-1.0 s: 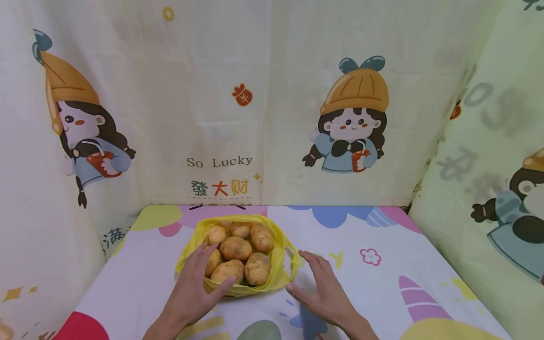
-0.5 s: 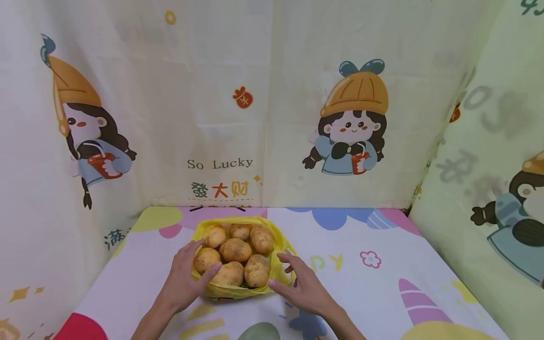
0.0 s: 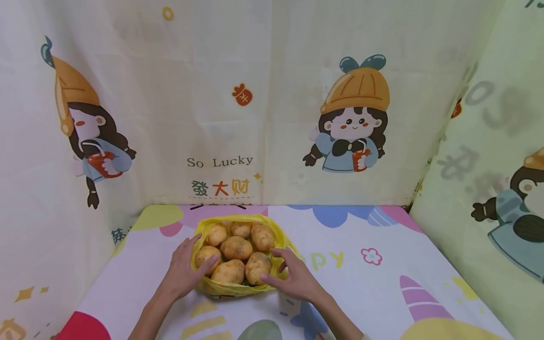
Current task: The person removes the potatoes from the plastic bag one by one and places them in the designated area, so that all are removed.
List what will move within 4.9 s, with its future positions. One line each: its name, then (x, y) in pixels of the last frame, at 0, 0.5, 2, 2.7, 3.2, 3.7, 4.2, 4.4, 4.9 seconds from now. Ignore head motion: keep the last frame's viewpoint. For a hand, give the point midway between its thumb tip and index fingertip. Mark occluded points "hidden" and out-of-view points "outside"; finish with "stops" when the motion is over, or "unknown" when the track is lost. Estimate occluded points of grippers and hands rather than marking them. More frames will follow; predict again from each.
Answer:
oval potato with dark specks: (258, 269) (258, 269) (262, 267) (281, 265) (297, 257) (307, 248) (309, 239) stops
right hand: (264, 266) (260, 268) (262, 268) (280, 267) (297, 260) (307, 251) (309, 242) (309, 240) (311, 237)

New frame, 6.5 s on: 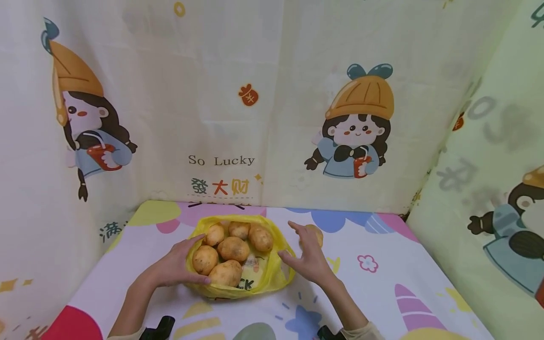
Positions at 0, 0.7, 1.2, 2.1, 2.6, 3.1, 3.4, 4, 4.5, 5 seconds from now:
oblong yellow-brown potato: (261, 238) (261, 238) (261, 238) (261, 238) (262, 238) (261, 239) (261, 240) (264, 239) (270, 242) (280, 242)
right hand: (284, 241) (269, 244) (266, 242) (263, 238) (264, 239) (263, 244) (262, 246) (265, 249) (272, 251) (283, 251)

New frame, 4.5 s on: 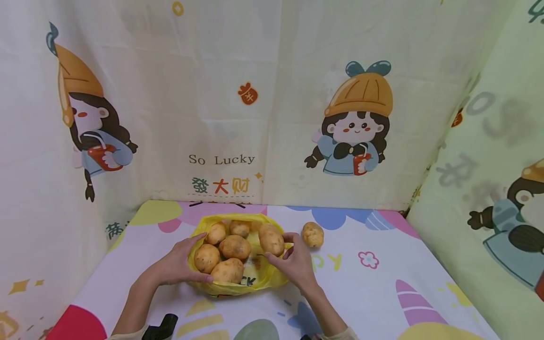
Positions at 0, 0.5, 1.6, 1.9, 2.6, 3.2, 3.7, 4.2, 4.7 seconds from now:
oblong yellow-brown potato: (271, 240) (281, 240) (306, 238) (314, 237) (330, 235) (335, 235) stops
right hand: (273, 249) (284, 249) (310, 248) (318, 246) (332, 243) (339, 242) (342, 245) stops

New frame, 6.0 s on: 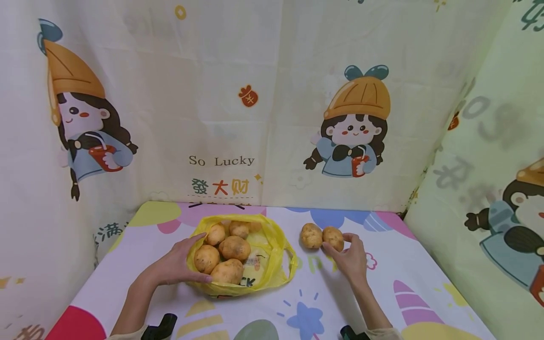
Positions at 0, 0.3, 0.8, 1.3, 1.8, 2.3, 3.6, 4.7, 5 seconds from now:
right hand: (336, 244) (330, 243) (315, 244) (297, 249) (280, 252) (262, 255) (246, 253) (239, 253) (240, 253)

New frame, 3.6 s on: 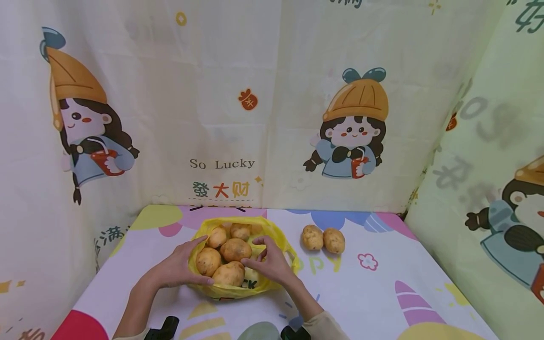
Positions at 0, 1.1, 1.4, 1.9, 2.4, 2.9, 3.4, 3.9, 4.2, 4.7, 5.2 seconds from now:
plump brown potato: (235, 251) (236, 251) (236, 251) (238, 250) (245, 248) (251, 247) (264, 247) (280, 242) (288, 239) (307, 236) (318, 234)
right hand: (247, 255) (241, 254) (241, 255) (242, 256) (249, 255) (255, 255) (269, 255) (285, 251) (294, 248) (310, 246) (323, 244)

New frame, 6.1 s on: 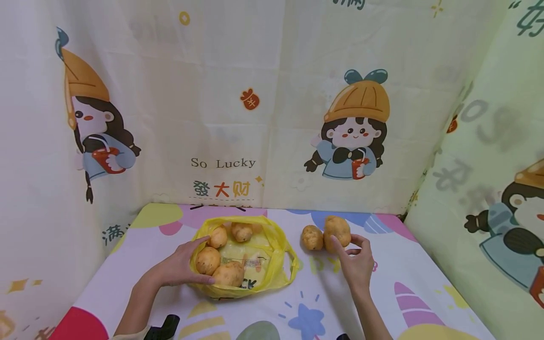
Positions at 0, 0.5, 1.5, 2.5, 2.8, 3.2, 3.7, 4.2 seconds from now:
plump brown potato: (337, 232) (348, 233) (360, 240) (359, 247) stops
right hand: (344, 240) (354, 241) (366, 248) (366, 254) (365, 254) (370, 252) (364, 245) (351, 239)

